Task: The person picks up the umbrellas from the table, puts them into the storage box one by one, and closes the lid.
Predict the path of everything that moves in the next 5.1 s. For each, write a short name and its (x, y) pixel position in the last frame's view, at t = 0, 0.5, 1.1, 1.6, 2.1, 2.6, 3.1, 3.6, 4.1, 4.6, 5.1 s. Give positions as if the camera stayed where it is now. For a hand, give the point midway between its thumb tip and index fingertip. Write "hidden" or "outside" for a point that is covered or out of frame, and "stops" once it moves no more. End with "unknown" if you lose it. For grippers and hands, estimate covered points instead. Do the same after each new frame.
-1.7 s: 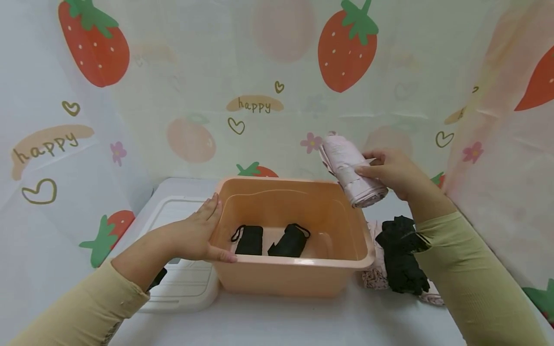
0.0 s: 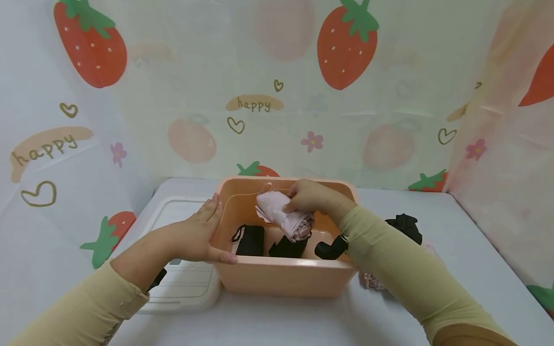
pale pink folded umbrella: (285, 215) (284, 214) (269, 241) stops
right hand: (282, 207) (284, 206) (278, 190) (279, 189) (283, 184) (315, 169) (379, 172) (417, 196) (426, 226) (429, 241) (423, 255)

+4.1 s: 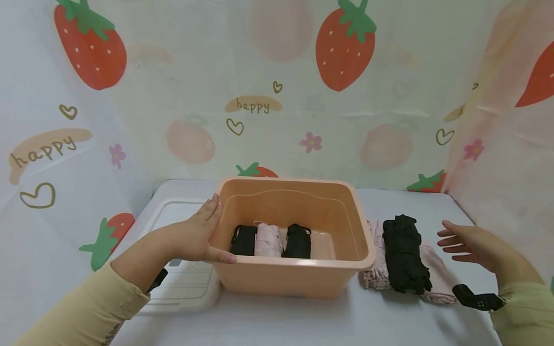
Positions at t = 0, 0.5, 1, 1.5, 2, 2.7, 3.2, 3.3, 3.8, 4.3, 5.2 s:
pink rolled umbrella: (438, 274) (438, 274) (438, 274) (438, 274) (438, 274) (445, 269) (459, 257) (460, 252) (451, 212) (414, 178) (309, 186)
right hand: (425, 226) (428, 242) (423, 255) (421, 249) (420, 252) (426, 254) (445, 243) (446, 239) (437, 203) (402, 171) (304, 177)

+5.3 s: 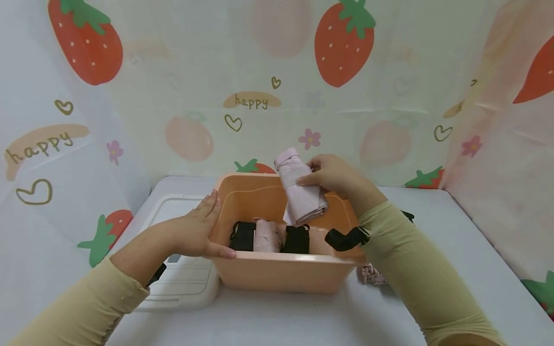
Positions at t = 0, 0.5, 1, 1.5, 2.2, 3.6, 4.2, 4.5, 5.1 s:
pink rolled umbrella: (299, 187) (267, 199) (248, 206) (246, 207) (247, 232) stops
right hand: (294, 178) (264, 190) (244, 191) (242, 197) (240, 197) (256, 169) (312, 156) (342, 156) (396, 186)

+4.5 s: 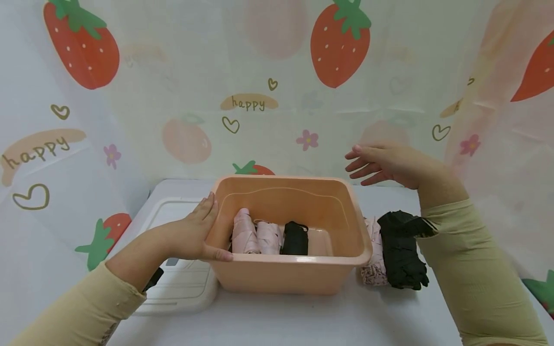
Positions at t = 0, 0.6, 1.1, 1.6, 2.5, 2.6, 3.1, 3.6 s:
right hand: (339, 157) (394, 187) (407, 212) (398, 232) (396, 231) (395, 231) (389, 230) (386, 230)

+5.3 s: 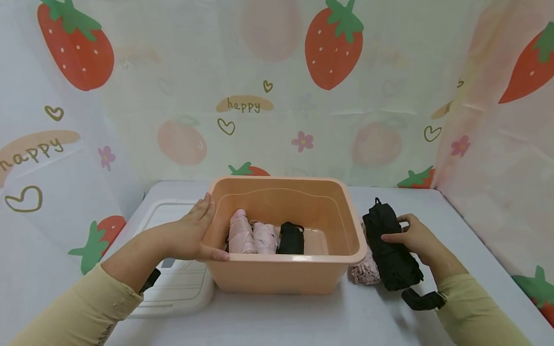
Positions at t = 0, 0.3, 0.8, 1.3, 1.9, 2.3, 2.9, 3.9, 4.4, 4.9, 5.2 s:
large black folded umbrella: (390, 246) (394, 249) (401, 239) (409, 195) (353, 163) (306, 177) (279, 199) (286, 231) stops
right hand: (377, 224) (379, 227) (388, 215) (399, 172) (345, 144) (301, 159) (276, 181) (279, 175) (280, 173) (282, 167) (292, 161)

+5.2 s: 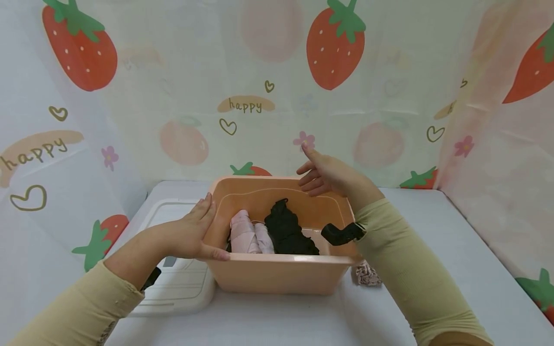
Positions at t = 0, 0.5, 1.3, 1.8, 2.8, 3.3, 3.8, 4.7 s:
pink umbrella with black trim: (395, 248) (395, 248) (395, 248) (395, 248) (399, 245) (401, 244) (411, 207) (341, 192)
right hand: (293, 161) (335, 158) (390, 212) (390, 246) unknown

